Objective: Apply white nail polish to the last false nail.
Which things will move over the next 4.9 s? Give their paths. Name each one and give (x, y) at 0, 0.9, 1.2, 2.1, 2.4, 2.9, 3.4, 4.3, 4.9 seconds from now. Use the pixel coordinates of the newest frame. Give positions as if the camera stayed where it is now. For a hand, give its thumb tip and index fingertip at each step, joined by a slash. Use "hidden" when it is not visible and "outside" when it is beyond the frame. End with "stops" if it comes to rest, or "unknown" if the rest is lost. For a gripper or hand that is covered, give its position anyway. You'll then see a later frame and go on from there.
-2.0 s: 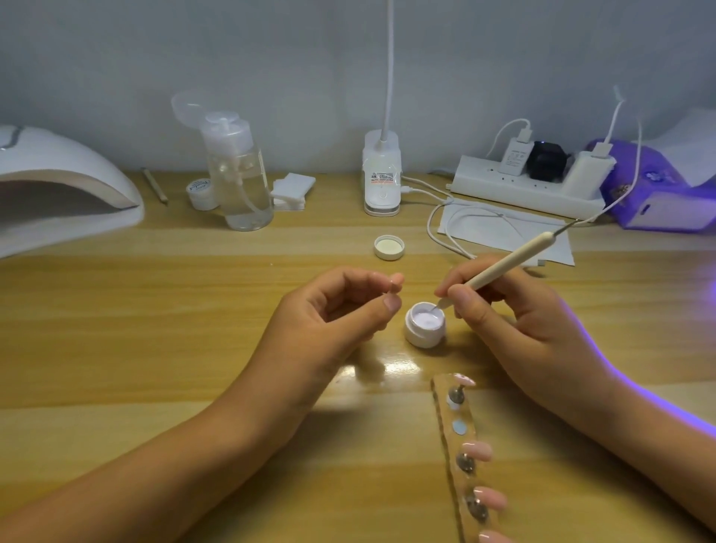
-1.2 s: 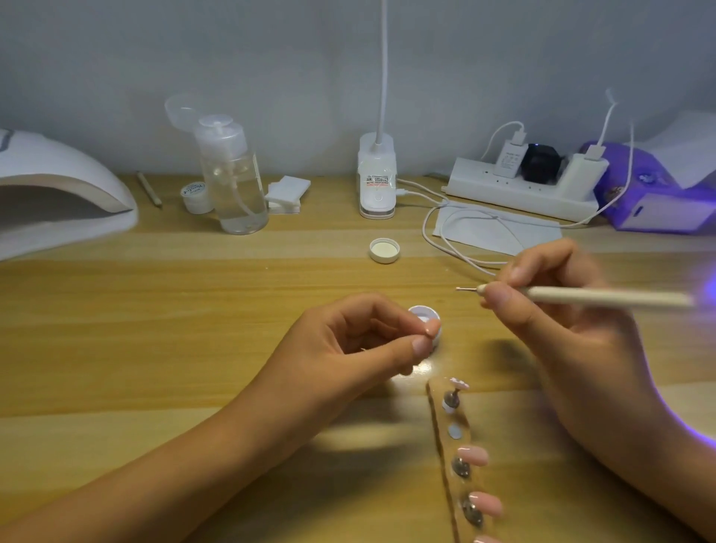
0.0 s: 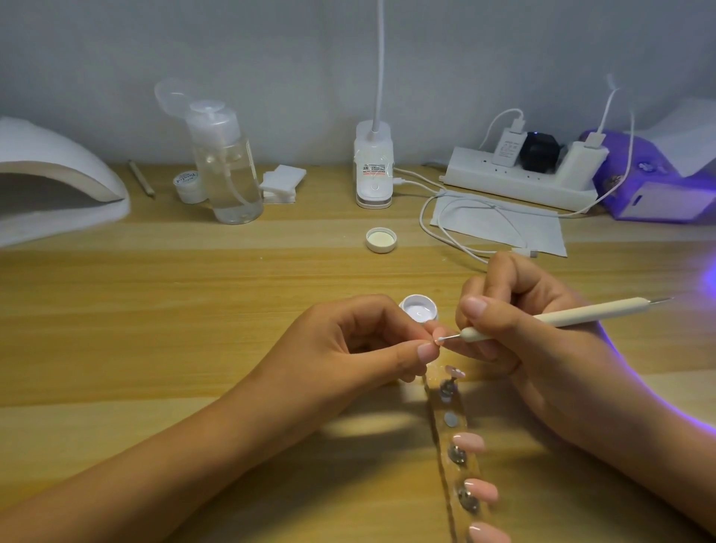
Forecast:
cream dotting tool: (556, 319) (556, 319) (555, 317) (556, 315) (554, 320) (535, 259) (494, 269) (582, 301) (550, 311)
right hand: (471, 309)/(505, 324) (470, 311)/(506, 324) (462, 312)/(507, 323) (473, 304)/(509, 322) (488, 313)/(501, 329) (468, 274)/(452, 270) (437, 292)/(430, 301) (502, 297)/(523, 293) (470, 290)/(513, 317)

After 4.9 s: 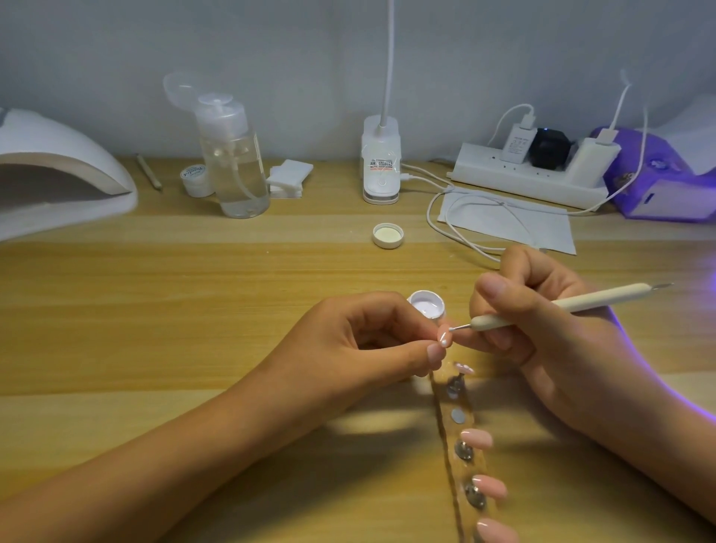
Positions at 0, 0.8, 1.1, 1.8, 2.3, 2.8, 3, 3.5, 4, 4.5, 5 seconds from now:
cream dotting tool: (562, 307) (560, 309) (561, 309) (561, 307) (556, 279) (503, 270) (502, 268) (587, 305) (573, 303) (565, 308) (565, 309)
right hand: (480, 286)/(524, 313) (476, 290)/(519, 313) (476, 292)/(521, 315) (468, 293)/(516, 314) (474, 274)/(464, 261) (444, 295)/(431, 295) (436, 293)/(432, 299) (481, 282)/(520, 275) (485, 289)/(525, 309) (474, 295)/(517, 313) (474, 298)/(514, 315)

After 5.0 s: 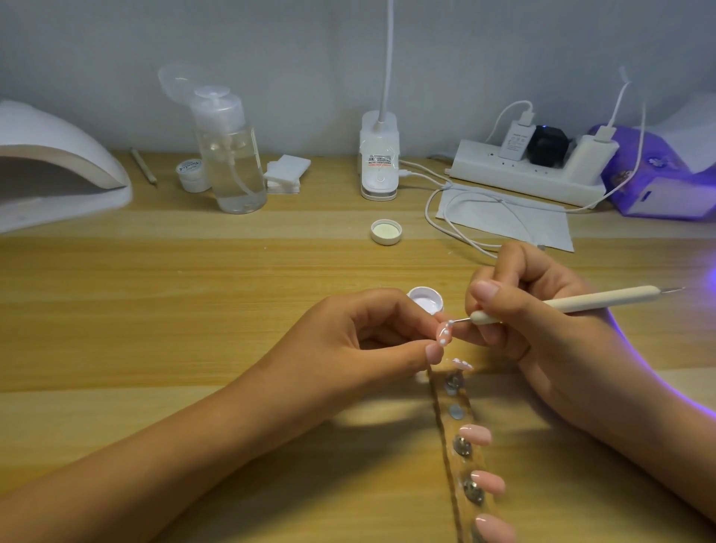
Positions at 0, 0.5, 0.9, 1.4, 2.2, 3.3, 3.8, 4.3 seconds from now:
cream dotting tool: (565, 305) (564, 304) (567, 296) (566, 292) (577, 269) (574, 275) (513, 249) (501, 252)
pink false nail on metal stand: (444, 334) (443, 334) (445, 337) (447, 339) (451, 347) (462, 400) stops
pink false nail on metal stand: (471, 438) (471, 438) (471, 438) (471, 438) (471, 438) (470, 438) (473, 442) (395, 267)
left hand: (441, 357)/(448, 347) (442, 356)/(448, 347) (439, 357)/(447, 353) (439, 355)/(454, 353) (443, 368)/(439, 365) (456, 435)/(461, 425) (469, 450)/(485, 440) (402, 294)/(423, 288)
right hand: (473, 294)/(514, 310) (473, 293)/(515, 311) (486, 277)/(514, 299) (473, 273)/(511, 295) (515, 225)/(531, 257) (500, 256)/(502, 252) (468, 269)/(443, 267) (453, 274)/(443, 277)

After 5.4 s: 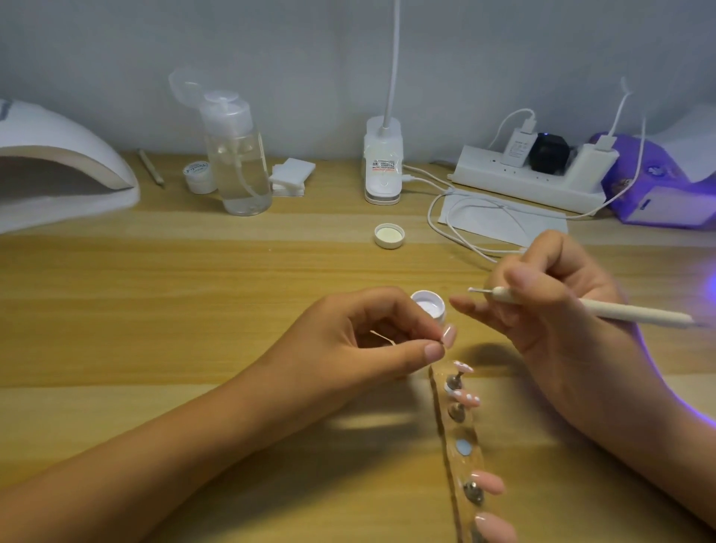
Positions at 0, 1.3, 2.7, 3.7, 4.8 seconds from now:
cream dotting tool: (591, 308) (568, 325) (558, 329) (559, 329) (550, 283)
left hand: (440, 352)/(446, 345) (442, 359)/(435, 356) (445, 361)/(441, 353) (443, 360)/(443, 350) (444, 359)/(441, 356)
right hand: (508, 282)/(531, 297) (479, 307)/(511, 321) (479, 314)/(505, 320) (482, 310)/(508, 320) (493, 277)/(489, 261)

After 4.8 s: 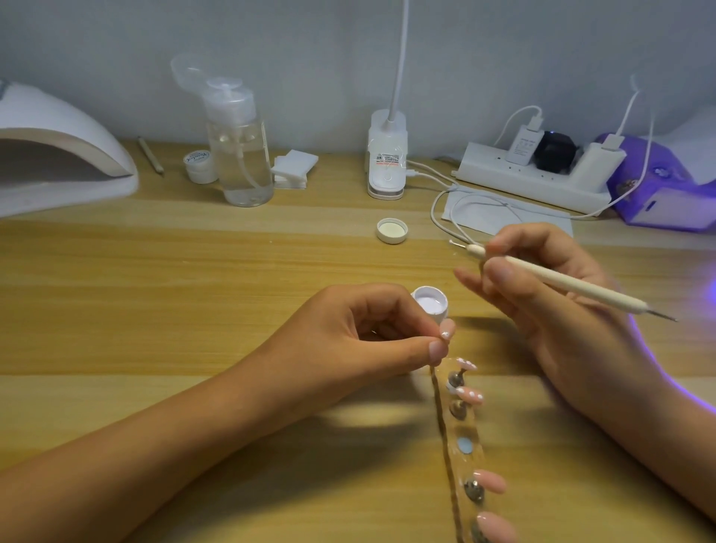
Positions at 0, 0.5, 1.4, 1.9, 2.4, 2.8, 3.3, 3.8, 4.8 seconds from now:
cream dotting tool: (559, 279) (513, 260) (598, 303) (578, 314) (574, 319) (572, 319) (574, 320) (573, 319) (569, 274)
left hand: (447, 355)/(445, 352) (446, 358)/(448, 352) (446, 350)/(454, 337) (443, 352)/(440, 346) (443, 354)/(444, 349) (444, 356)/(443, 350) (448, 354)/(446, 349) (446, 356)/(443, 351) (447, 350)/(448, 346)
right hand: (501, 271)/(496, 256) (454, 278)/(447, 282) (502, 274)/(531, 270) (476, 305)/(523, 317) (483, 302)/(515, 316) (484, 301)/(515, 315) (483, 302)/(518, 317) (482, 299)/(515, 316) (504, 262)/(496, 249)

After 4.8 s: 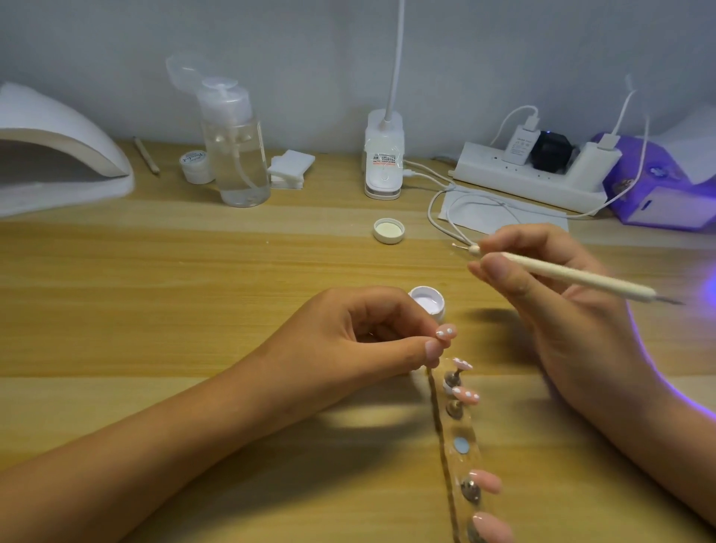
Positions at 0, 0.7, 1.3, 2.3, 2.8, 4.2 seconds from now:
cream dotting tool: (564, 273) (483, 254) (589, 303) (559, 306) stops
right hand: (499, 262)/(491, 248) (436, 293)/(427, 285) (499, 278)/(519, 281) (459, 298)/(507, 309) (455, 303)/(504, 309) (457, 301)/(501, 312)

